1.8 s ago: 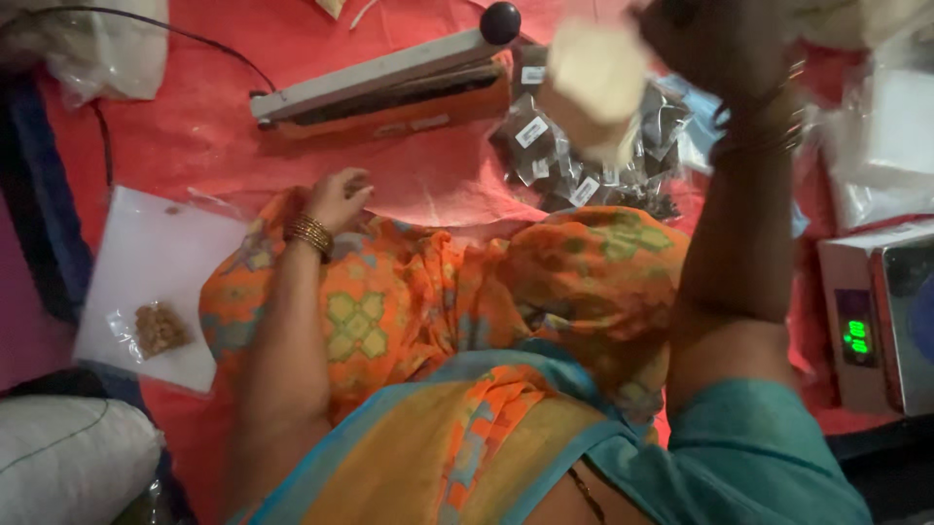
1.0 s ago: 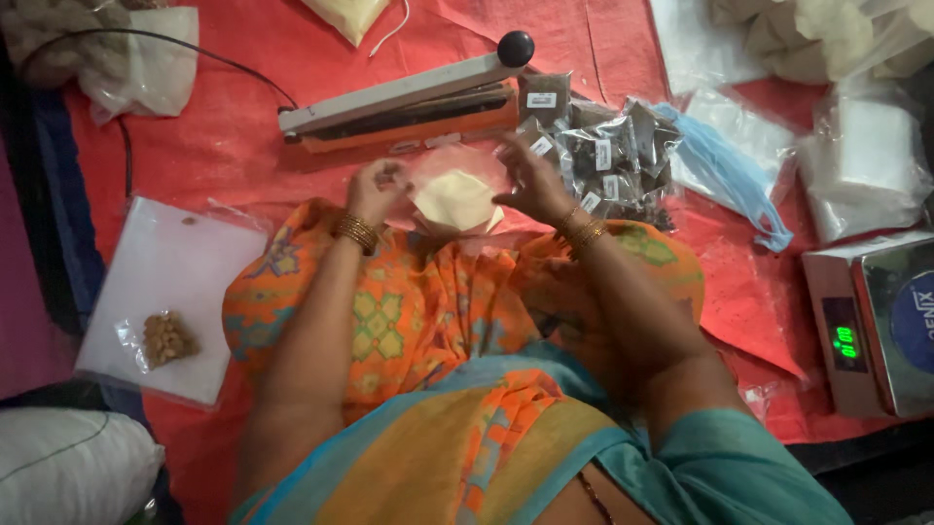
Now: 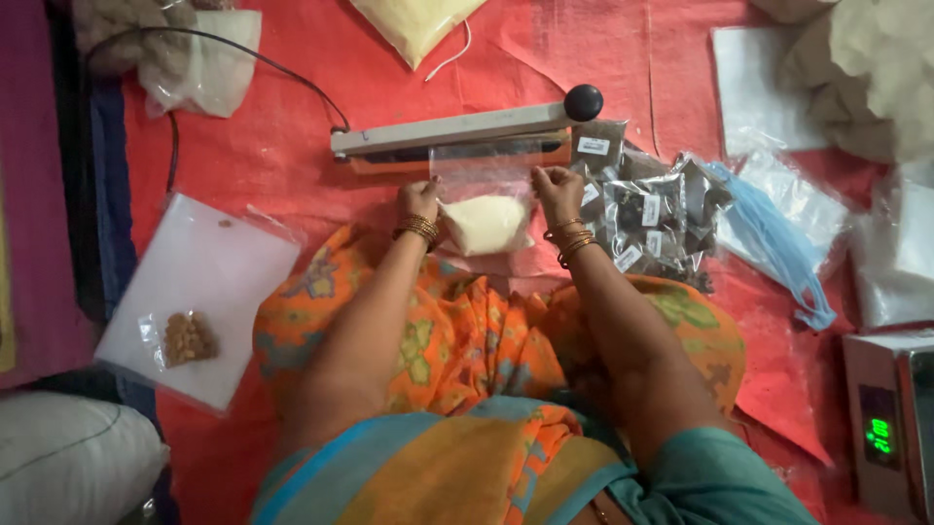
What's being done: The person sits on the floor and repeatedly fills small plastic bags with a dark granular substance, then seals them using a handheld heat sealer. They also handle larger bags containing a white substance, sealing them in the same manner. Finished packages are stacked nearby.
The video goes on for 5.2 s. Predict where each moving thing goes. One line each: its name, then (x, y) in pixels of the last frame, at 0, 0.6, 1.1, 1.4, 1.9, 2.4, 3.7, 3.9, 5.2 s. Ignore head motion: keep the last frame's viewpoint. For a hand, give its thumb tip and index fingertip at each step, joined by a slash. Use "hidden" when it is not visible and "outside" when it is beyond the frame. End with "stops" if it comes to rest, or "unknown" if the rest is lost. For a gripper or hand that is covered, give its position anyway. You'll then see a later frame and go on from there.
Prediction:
clear bag of cream powder: (485, 216) (486, 225) (491, 259) (478, 257) (493, 259) (493, 252) (503, 233) (503, 235) (495, 211)
left hand: (438, 177)/(442, 190) (450, 172)/(451, 166) (459, 248)/(439, 233) (456, 242)/(449, 227) (459, 261)/(481, 239) (446, 214)/(442, 215) (465, 243)/(457, 217) (469, 229)/(459, 216) (447, 169)/(453, 185)
right hand: (535, 169)/(533, 177) (533, 174)/(533, 176) (516, 259)/(521, 237) (500, 249)/(497, 243) (527, 222)/(517, 223) (455, 251)/(458, 239) (595, 314)/(613, 295) (557, 261)/(565, 227) (629, 97)/(624, 87)

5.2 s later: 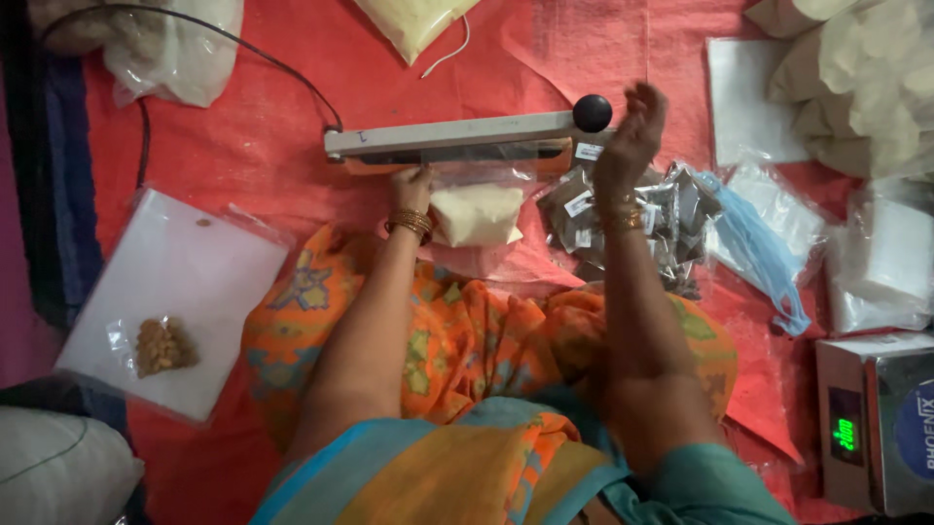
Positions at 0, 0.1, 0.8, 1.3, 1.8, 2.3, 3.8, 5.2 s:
clear bag of cream powder: (476, 209) (474, 208) (459, 207) (462, 205) (475, 198) (484, 204) (490, 310) hidden
left hand: (428, 163)/(434, 179) (428, 161)/(435, 175) (416, 160)/(419, 171) (417, 163)/(420, 167) (427, 156)/(428, 168) (430, 161)/(435, 172) (502, 358)/(508, 355) (357, 342)/(356, 324)
right hand: (621, 109)/(616, 98) (589, 96)/(590, 79) (566, 103)/(570, 70) (564, 102)/(566, 77) (569, 94)/(571, 77) (530, 140)/(531, 127) (542, 290)/(523, 278) (638, 333)/(649, 316)

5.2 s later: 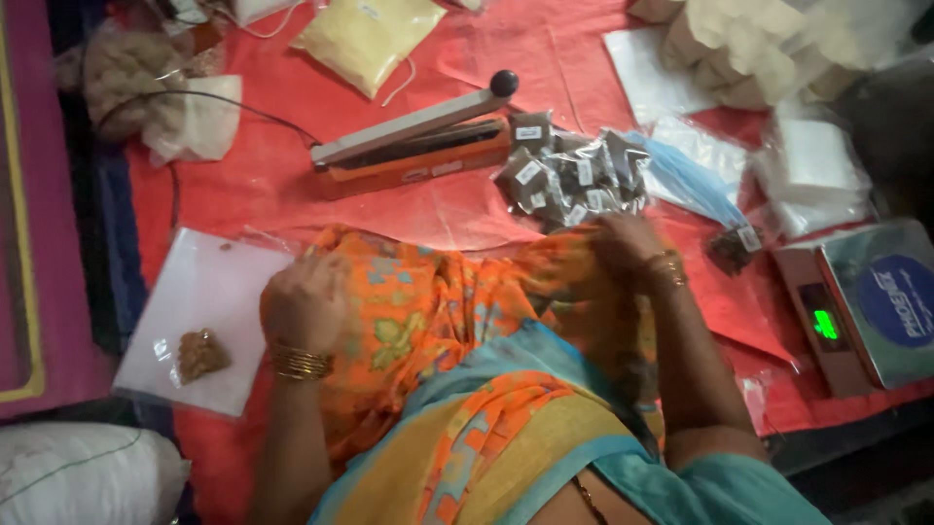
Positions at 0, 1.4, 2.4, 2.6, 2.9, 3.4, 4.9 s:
clear bag of cream powder: hidden hidden hidden hidden hidden (755, 49) (466, 220)
left hand: (339, 273)/(335, 258) (366, 163)/(353, 166) (640, 335)/(660, 289) (666, 311)/(678, 266) (656, 282)/(656, 256) (653, 269)/(647, 250) (419, 227)/(421, 219)
right hand: (589, 243)/(595, 229) (628, 323)/(652, 281) (677, 231)/(687, 200) (741, 195)/(786, 159) (771, 121)/(806, 92) (754, 61)/(786, 44) (516, 203)/(511, 201)

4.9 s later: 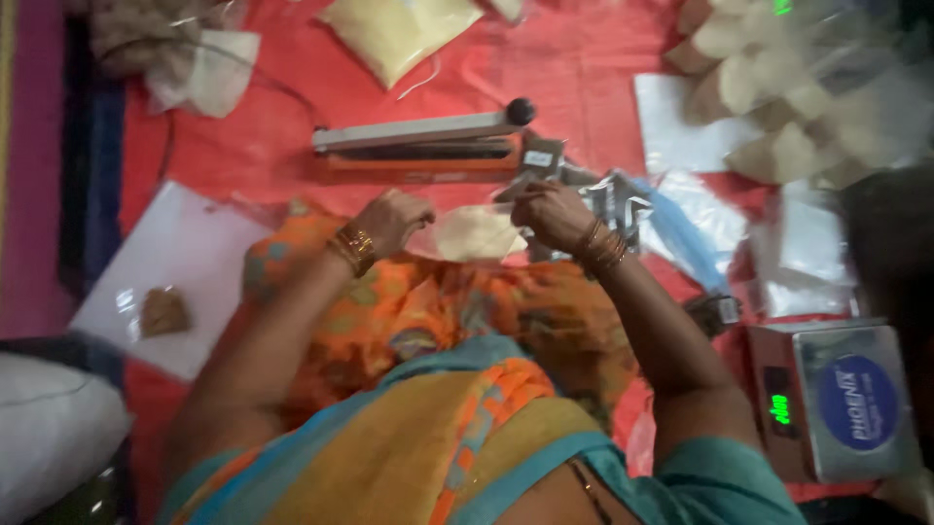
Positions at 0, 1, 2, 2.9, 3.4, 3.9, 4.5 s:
clear bag of cream powder: (476, 232) (442, 225) (457, 208) (463, 218) (469, 212) (467, 215) (460, 193)
left hand: (427, 228)/(431, 220) (415, 213)/(415, 214) (421, 224)/(405, 188) (419, 195)/(421, 205) (421, 184)/(425, 192) (422, 184)/(423, 191) (397, 133)/(377, 127)
right hand: (530, 227)/(525, 223) (437, 228)/(425, 208) (530, 193)/(548, 163) (507, 187)/(507, 188) (543, 144)/(538, 153) (524, 111)/(524, 85) (524, 115)/(521, 98)

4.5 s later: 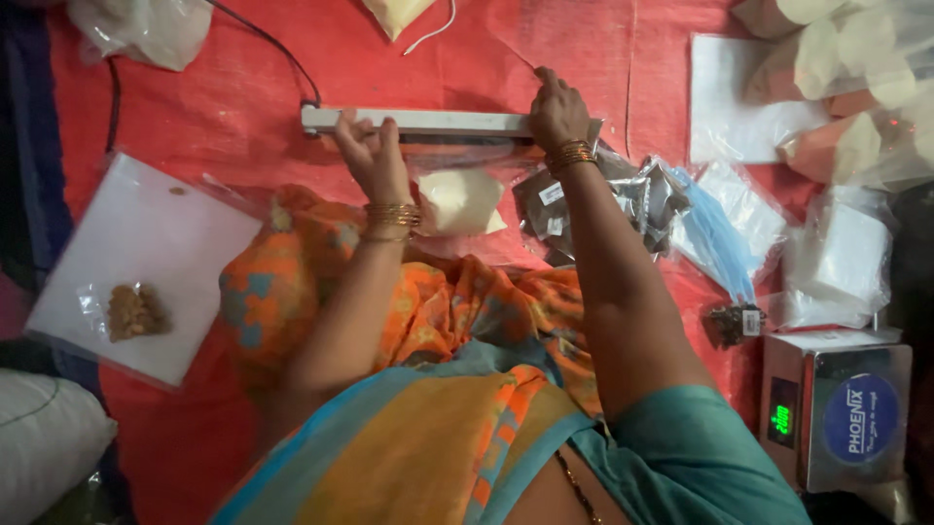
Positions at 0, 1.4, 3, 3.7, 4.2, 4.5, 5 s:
clear bag of cream powder: (460, 197) (462, 196) (522, 137) hidden hidden hidden hidden
left hand: (387, 121)/(362, 109) (444, 190)/(437, 171) (383, 132)/(385, 131) (501, 242)/(505, 227) (648, 383)/(669, 363) (655, 363)/(670, 343) (661, 345)/(672, 329)
right hand: (542, 93)/(541, 71) (530, 131)/(534, 124) (628, 39)/(616, 43) (647, 291)/(644, 282) (733, 285)/(734, 283) (873, 155)/(925, 139) (900, 137)/(903, 142)

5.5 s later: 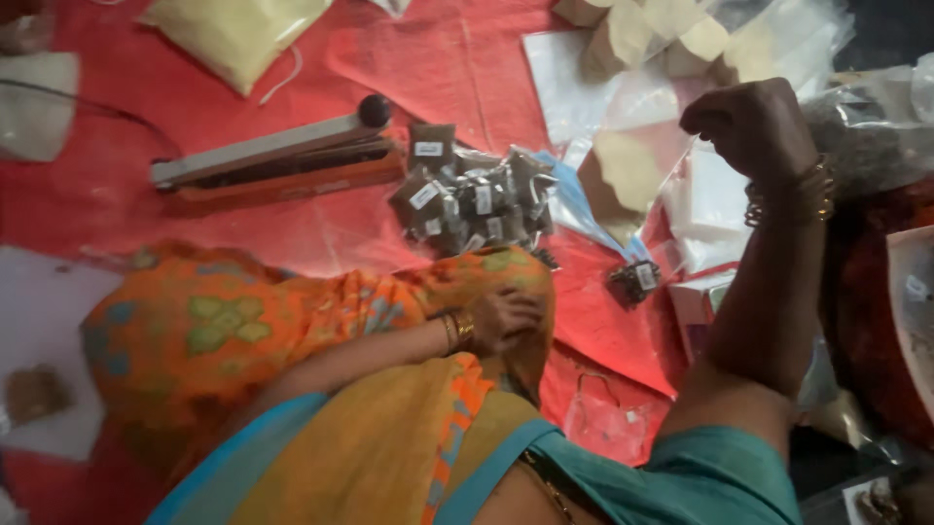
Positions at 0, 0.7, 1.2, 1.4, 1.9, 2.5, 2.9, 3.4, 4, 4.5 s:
clear bag of cream powder: (622, 175) (306, 224) (306, 215) (298, 218) (327, 218) (331, 211) (336, 216) (342, 235) (356, 226) (360, 224)
left hand: (534, 296)/(540, 280) (287, 239)/(285, 197) (284, 219)/(278, 216) (279, 215)/(277, 217) (272, 207)/(272, 207) (242, 207)/(238, 199) (308, 235)/(303, 205) (319, 220)/(328, 217) (324, 202)/(319, 198) (313, 195)/(319, 205)
right hand: (697, 120)/(690, 123) (352, 219)/(341, 215) (349, 218)/(332, 199) (293, 233)/(284, 205) (347, 198)/(343, 198) (443, 223)/(455, 189) (387, 240)/(383, 229) (369, 218)/(374, 216) (390, 178)/(392, 184) (396, 171)/(397, 176)

